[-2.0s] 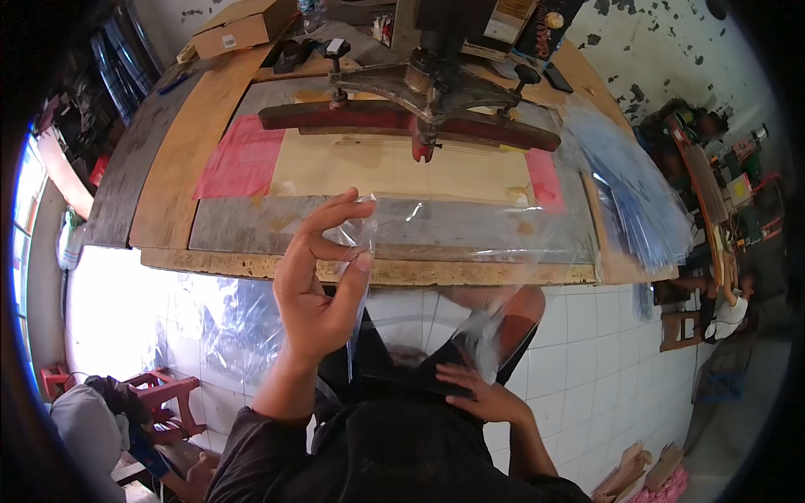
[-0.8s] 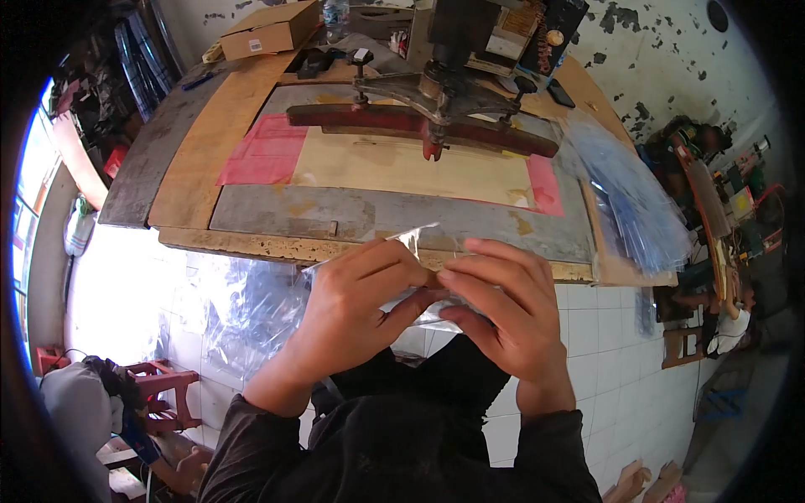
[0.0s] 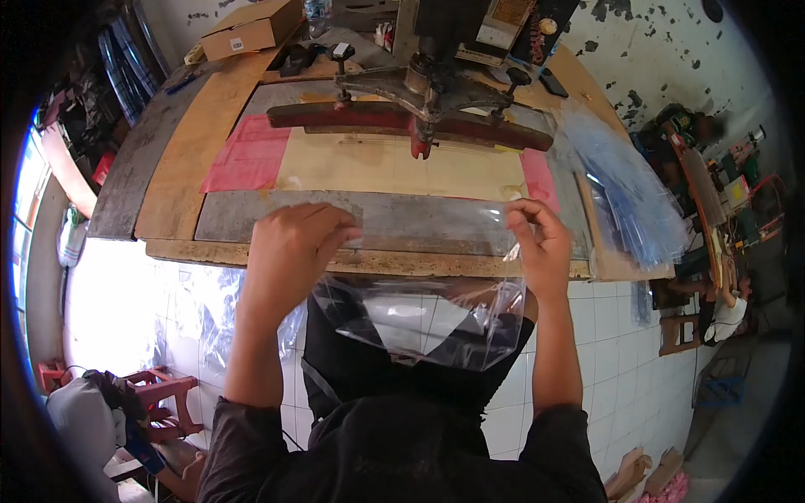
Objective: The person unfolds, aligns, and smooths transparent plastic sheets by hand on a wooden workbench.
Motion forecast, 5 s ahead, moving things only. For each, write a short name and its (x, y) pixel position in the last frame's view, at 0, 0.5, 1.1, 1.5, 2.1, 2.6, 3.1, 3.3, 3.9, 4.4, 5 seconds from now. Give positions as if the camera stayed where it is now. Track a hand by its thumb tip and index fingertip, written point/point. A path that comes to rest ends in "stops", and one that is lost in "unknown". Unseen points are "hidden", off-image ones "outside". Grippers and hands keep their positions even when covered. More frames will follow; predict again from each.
left hand: (352, 235)/(345, 225) (322, 214)/(318, 194) (325, 221)/(318, 195) (330, 225)/(329, 202) (328, 228)/(329, 208) (325, 227)/(326, 204) (324, 220)/(324, 201) (324, 219)/(322, 198) (325, 216)/(325, 206) (323, 212)/(325, 211) (322, 208)/(326, 213)
right hand: (511, 213)/(507, 211) (503, 217)/(498, 217) (501, 229)/(499, 230) (514, 224)/(508, 225) stops

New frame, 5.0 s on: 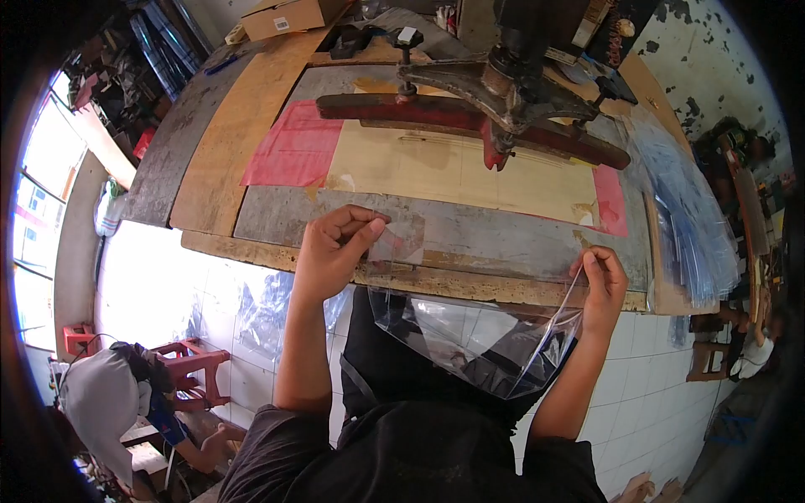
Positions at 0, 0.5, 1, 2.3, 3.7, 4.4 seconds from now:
left hand: (379, 220)/(383, 223) (378, 222)/(384, 224) (379, 220)/(382, 222) (381, 222)/(383, 221) (360, 274)/(358, 270) (391, 195)/(396, 191)
right hand: (586, 254)/(581, 255) (586, 254)/(582, 256) (587, 254)/(582, 256) (589, 256)/(583, 257) (566, 300)/(565, 296) (589, 218)/(584, 222)

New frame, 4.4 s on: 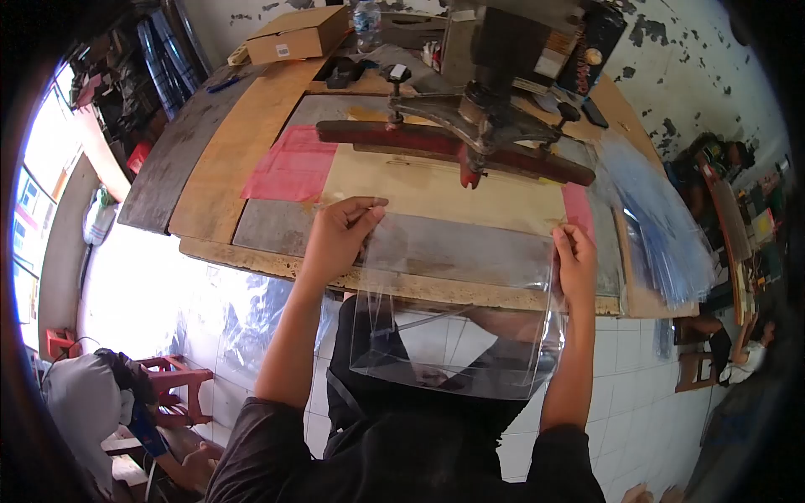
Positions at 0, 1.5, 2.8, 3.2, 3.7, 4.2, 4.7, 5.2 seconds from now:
left hand: (380, 209)/(383, 207) (377, 209)/(376, 212) (380, 210)/(379, 211) (382, 207)/(380, 211) (383, 210)/(381, 211) (379, 212)/(380, 209) (375, 216)/(379, 216) (374, 216)/(376, 223)

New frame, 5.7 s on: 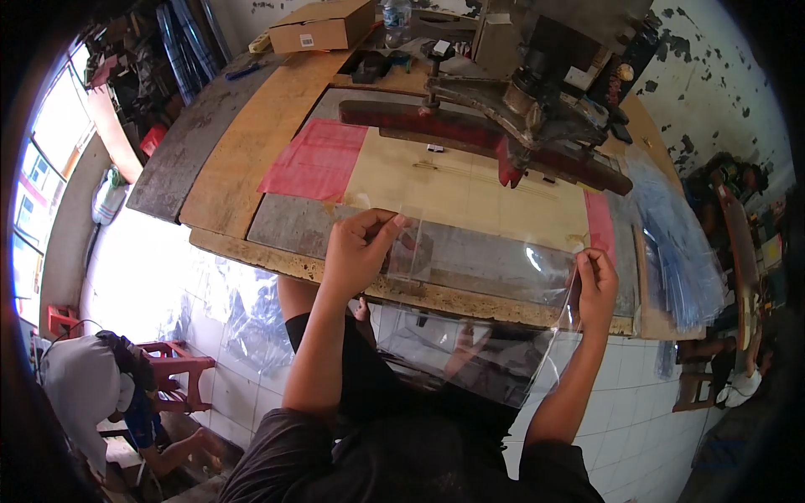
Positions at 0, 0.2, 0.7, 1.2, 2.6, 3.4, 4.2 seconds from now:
transparent plastic sheet: (475, 314) (476, 313) (479, 310) (481, 310) (480, 312) (488, 267) (503, 253)
left hand: (401, 217)/(403, 225) (400, 217)/(403, 226) (397, 215)/(400, 224) (398, 212)/(400, 222) (400, 211)/(397, 217) (415, 173)/(411, 167) (411, 185)/(422, 176)
right hand: (581, 255)/(577, 259) (580, 256)/(577, 259) (587, 257)/(584, 259) (588, 258)/(582, 261) (580, 254)/(578, 256) (557, 210)/(564, 206) (568, 218)/(562, 207)

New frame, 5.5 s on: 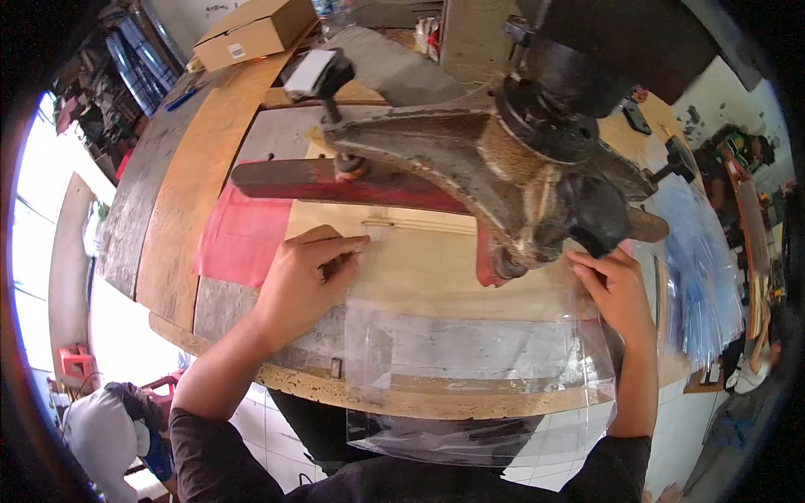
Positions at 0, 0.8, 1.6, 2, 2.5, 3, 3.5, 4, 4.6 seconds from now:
right hand: (578, 272)/(573, 254) (581, 274)/(582, 265) (585, 277)/(582, 259) (585, 273)/(591, 267) (587, 273)/(590, 265) (584, 272)/(586, 261) (582, 273)/(587, 266) (587, 276)/(586, 262) (579, 274)/(580, 262)

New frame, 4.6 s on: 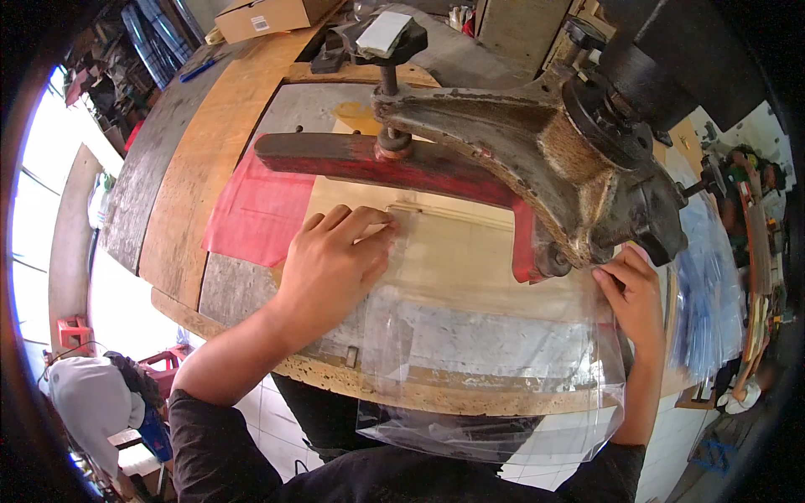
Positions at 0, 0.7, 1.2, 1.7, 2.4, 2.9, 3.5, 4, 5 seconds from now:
transparent plastic sheet: (491, 340) (501, 345) (502, 345) (493, 345) (498, 343) (494, 341) (493, 344) (488, 350) (492, 357)

